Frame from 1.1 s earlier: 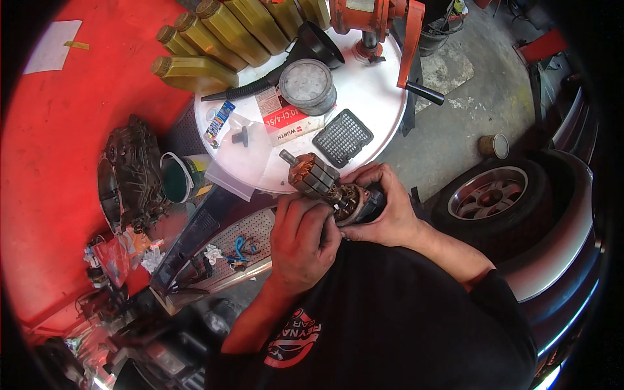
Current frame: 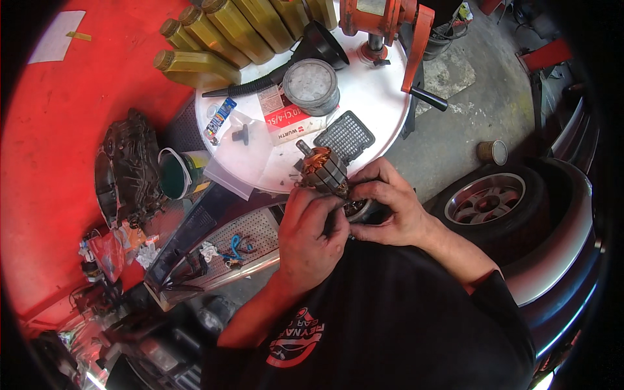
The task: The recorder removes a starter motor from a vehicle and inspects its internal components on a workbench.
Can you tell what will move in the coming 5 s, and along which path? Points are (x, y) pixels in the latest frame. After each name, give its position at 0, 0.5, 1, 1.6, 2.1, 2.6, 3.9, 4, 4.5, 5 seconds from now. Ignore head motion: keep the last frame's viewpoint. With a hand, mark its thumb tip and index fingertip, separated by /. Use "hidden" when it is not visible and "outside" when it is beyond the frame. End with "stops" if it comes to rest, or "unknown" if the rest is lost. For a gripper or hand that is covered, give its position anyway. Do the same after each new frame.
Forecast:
copper-wound motor armature with end housing: (336, 182) (342, 180) (339, 180) (341, 180) (334, 176) (335, 175) (339, 180) (344, 180) (356, 173) (362, 172)
left hand: (335, 209)/(337, 199) (340, 211)/(343, 199) (336, 209)/(340, 198) (339, 212)/(342, 200) (334, 208)/(336, 195) (333, 207)/(336, 194) (335, 211)/(335, 202) (337, 212)/(337, 203) (346, 204)/(349, 196) (353, 206)/(353, 199)
right hand: (351, 227)/(352, 194) (354, 225)/(355, 198) (351, 224)/(353, 198) (350, 224)/(355, 197) (346, 218)/(350, 194) (344, 216)/(352, 188) (349, 224)/(355, 183) (355, 221)/(358, 179) (378, 187)/(371, 176) (381, 188)/(384, 174)

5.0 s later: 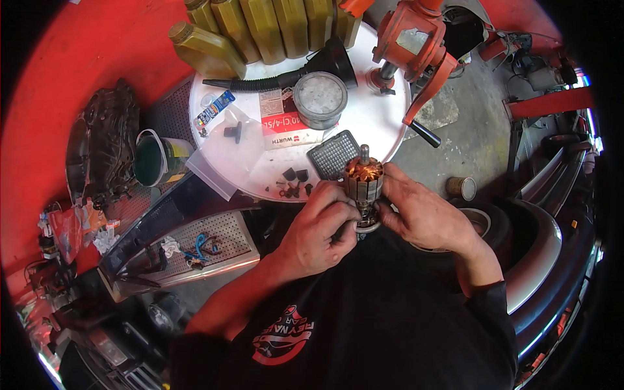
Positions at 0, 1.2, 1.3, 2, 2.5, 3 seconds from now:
copper-wound motor armature with end housing: (364, 192) (353, 189) (351, 189) (259, 118) (263, 129) (256, 138)
left hand: (350, 223)/(354, 217) (337, 215)/(340, 207) (337, 216)/(340, 207) (263, 160)/(253, 142) (260, 166)/(252, 146) (264, 170)/(254, 152)
right hand: (379, 209)/(382, 197) (369, 224)/(364, 200) (366, 227)/(362, 199) (267, 165)/(276, 128) (263, 168)/(274, 137) (270, 174)/(264, 146)

